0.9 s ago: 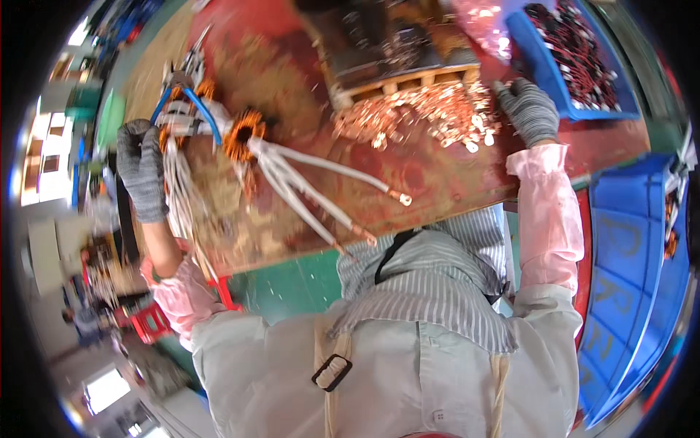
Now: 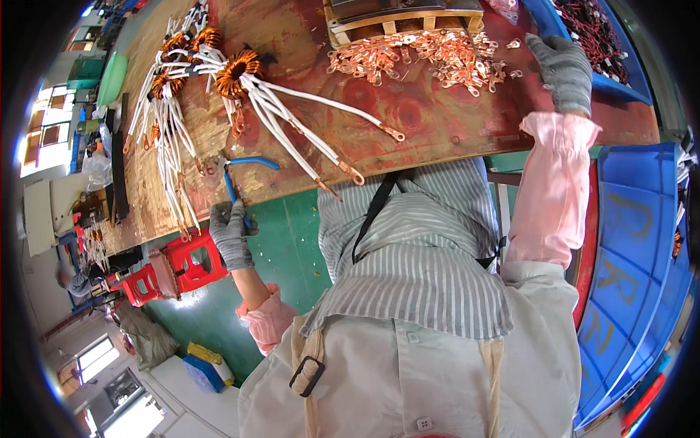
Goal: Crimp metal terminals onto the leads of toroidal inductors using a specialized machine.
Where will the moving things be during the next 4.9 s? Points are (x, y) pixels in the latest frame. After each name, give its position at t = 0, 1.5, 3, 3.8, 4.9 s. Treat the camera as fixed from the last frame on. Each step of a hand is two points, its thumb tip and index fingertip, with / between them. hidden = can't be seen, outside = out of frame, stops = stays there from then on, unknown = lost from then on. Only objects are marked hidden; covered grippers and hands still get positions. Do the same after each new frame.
blue-handled cutting pliers: (233, 175) (378, 191) (348, 208) (355, 182) (350, 190)
red-handled cutting pliers: hidden (410, 132) (438, 139) (432, 132) (426, 140)
left hand: (238, 201)/(236, 206) (323, 253)/(337, 235) (343, 254)/(353, 194) (347, 205)/(367, 183) (340, 213)/(361, 204)
right hand: (527, 36)/(537, 50) (430, 192)/(410, 138) (464, 153)/(454, 117) (467, 151)/(447, 109) (461, 156)/(441, 110)

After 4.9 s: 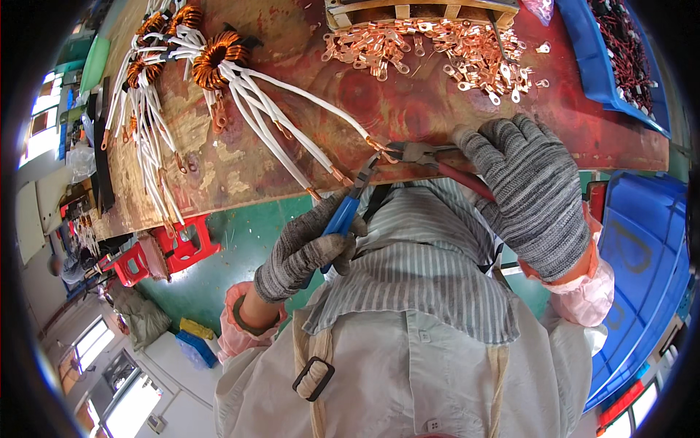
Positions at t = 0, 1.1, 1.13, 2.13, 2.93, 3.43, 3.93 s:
left hand: (336, 242)/(359, 219) (332, 245)/(357, 216) (331, 246)/(357, 214) (328, 242)/(357, 219) (338, 252)/(357, 199) (337, 249)/(355, 199) (340, 242)/(353, 209)
right hand: (478, 183)/(464, 132) (476, 178)/(464, 133) (475, 178)/(464, 133) (459, 184)/(456, 140) (477, 175)/(460, 134) (472, 183)/(458, 140) (473, 184)/(454, 144)

